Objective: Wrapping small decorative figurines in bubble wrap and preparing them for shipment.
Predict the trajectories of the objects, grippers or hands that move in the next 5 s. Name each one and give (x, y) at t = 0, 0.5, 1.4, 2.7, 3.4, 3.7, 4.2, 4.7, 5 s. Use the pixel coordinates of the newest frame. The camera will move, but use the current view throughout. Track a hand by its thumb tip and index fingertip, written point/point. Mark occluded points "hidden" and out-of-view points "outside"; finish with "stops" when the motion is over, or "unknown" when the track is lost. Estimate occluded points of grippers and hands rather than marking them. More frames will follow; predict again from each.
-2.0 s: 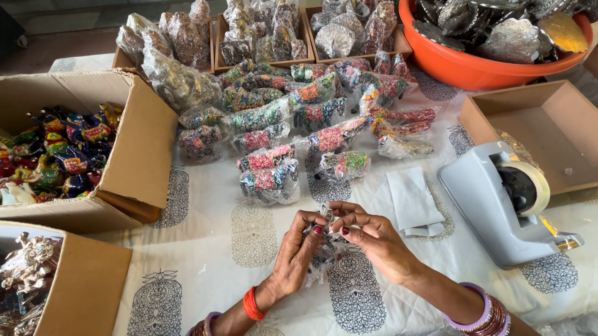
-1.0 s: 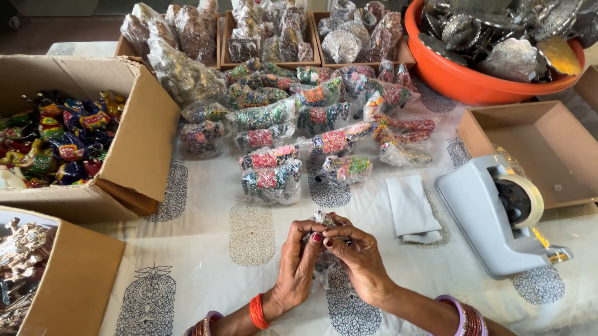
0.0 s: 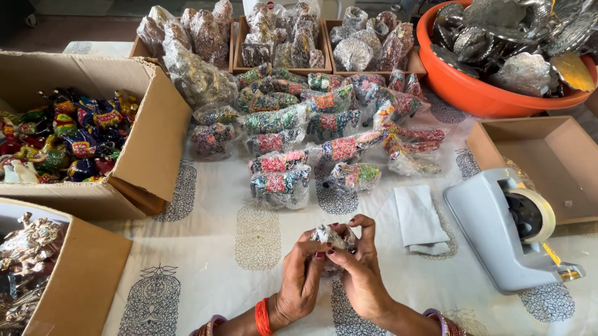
plastic-wrapped dark and pink animal figurine: (332, 245) (327, 239) (329, 232) (300, 225) (298, 220) (298, 219) (302, 223) (307, 228) (313, 233)
left hand: (318, 253)/(326, 245) (312, 236)/(297, 199) (332, 244)/(330, 211) (304, 228)/(304, 212) (299, 222)/(299, 208) (297, 217)/(294, 203) (308, 227)/(303, 212) (316, 237)/(309, 216) (323, 245)/(317, 223)
right hand: (336, 253)/(352, 224) (338, 249)/(332, 212) (341, 239)/(346, 216) (332, 257)/(320, 251) (331, 247)/(331, 237) (337, 242)/(335, 229) (327, 253)/(325, 247) (337, 249)/(352, 228) (336, 241)/(341, 230)

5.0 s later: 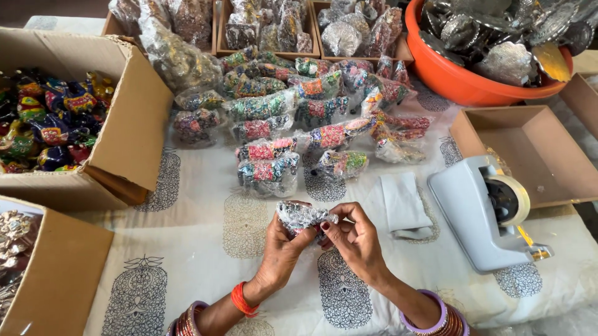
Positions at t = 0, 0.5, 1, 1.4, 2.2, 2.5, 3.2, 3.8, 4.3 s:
plastic-wrapped dark and pink animal figurine: (304, 218) (300, 216) (304, 222) (290, 219) (311, 227) (319, 232) (312, 228) (321, 228) (327, 231)
left hand: (313, 230)/(308, 208) (310, 227)/(301, 210) (319, 237)/(307, 213) (303, 228)/(294, 207) (329, 235)/(324, 217) (325, 255)/(321, 218) (327, 246)/(311, 209) (338, 252)/(319, 211) (345, 252)/(327, 210)
right hand: (327, 226)/(331, 215) (319, 236)/(318, 223) (315, 249)/(322, 229) (379, 232)/(381, 222) (549, 251)/(536, 236) (560, 251)/(541, 239) (555, 270)/(537, 267) (551, 271)/(544, 267) (553, 262)/(537, 262)

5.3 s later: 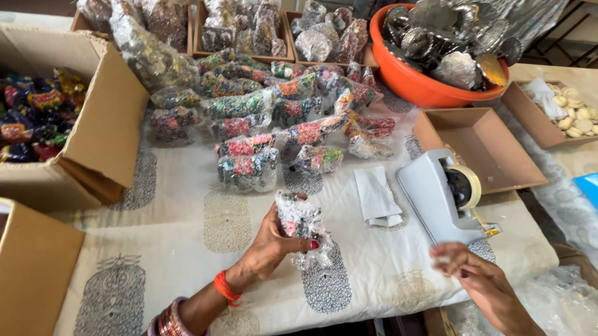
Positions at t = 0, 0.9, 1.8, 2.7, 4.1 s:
plastic-wrapped dark and pink animal figurine: (301, 224) (302, 230) (303, 233) (293, 220) (289, 209)
left hand: (314, 246)/(304, 199) (314, 256)/(312, 205) (312, 256)/(311, 200) (307, 241)/(299, 190) (303, 225)/(281, 192)
right hand: (468, 273)/(455, 274) (328, 246)/(318, 239) (322, 236)/(303, 235) (318, 213)/(319, 171) (317, 221)/(318, 207)

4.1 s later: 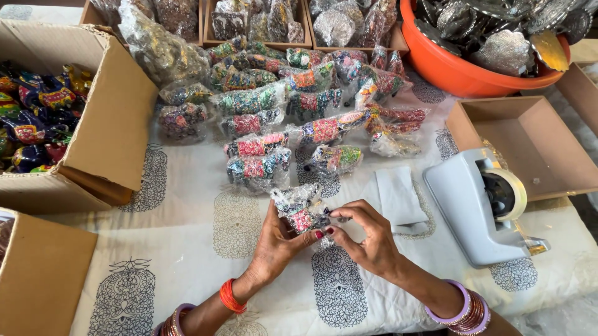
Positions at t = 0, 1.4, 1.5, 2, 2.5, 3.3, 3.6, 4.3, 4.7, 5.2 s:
plastic-wrapped dark and pink animal figurine: (303, 214) (299, 213) (300, 212) (289, 205) (297, 206) (372, 214) (375, 220) (371, 213) (365, 212) (354, 200)
left hand: (317, 232)/(294, 194) (304, 236)/(294, 201) (302, 238)/(295, 196) (300, 230)/(285, 190) (307, 233)/(293, 185) (350, 225)/(355, 196) (350, 225)/(349, 205) (351, 226)/(355, 204) (343, 222)/(342, 203) (335, 213)/(331, 208)
right hand: (332, 228)/(334, 213) (315, 250)/(322, 236) (316, 252)/(321, 237) (312, 266)/(306, 258) (383, 230)/(385, 225) (540, 255)/(538, 233) (544, 253)/(537, 232) (568, 267)/(548, 247) (541, 264)/(528, 257) (529, 258)/(520, 258)

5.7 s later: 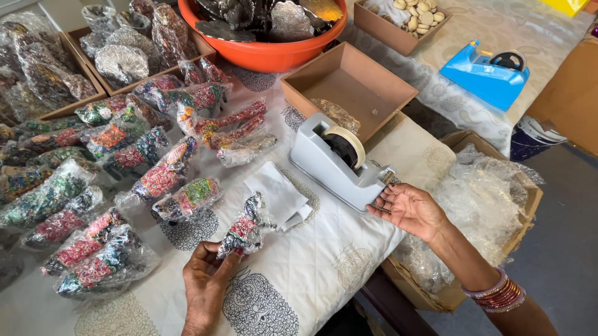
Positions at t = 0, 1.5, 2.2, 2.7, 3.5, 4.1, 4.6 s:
plastic-wrapped dark and pink animal figurine: (245, 229) (235, 234) (232, 231) (228, 241) (238, 247) (251, 255) (249, 254)
left hand: (234, 254)/(226, 249) (226, 257)/(223, 255) (223, 254)/(218, 257) (223, 254)/(220, 260) (225, 256)/(227, 261) (235, 261)/(237, 263) (237, 264)/(239, 266)
right hand: (393, 186)/(391, 189) (385, 222)/(382, 230) (258, 279)/(243, 270) (249, 265)/(236, 264) (241, 275)/(235, 261) (246, 281)/(236, 241) (245, 272)/(230, 232)

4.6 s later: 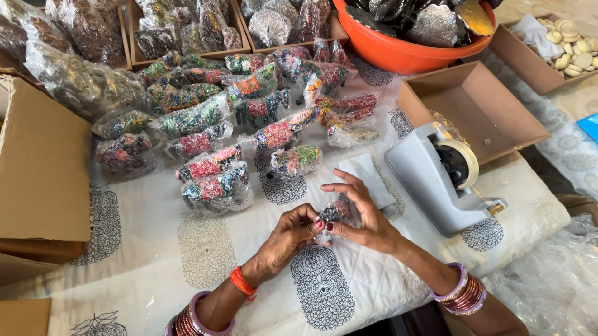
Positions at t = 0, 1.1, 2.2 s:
plastic-wrapped dark and pink animal figurine: (335, 217) (336, 204) (328, 212)
left hand: (319, 223)/(320, 225) (337, 254)/(349, 238) (322, 224)/(308, 189)
right hand: (329, 231)/(324, 192) (350, 215)/(340, 201) (344, 222)/(338, 199)

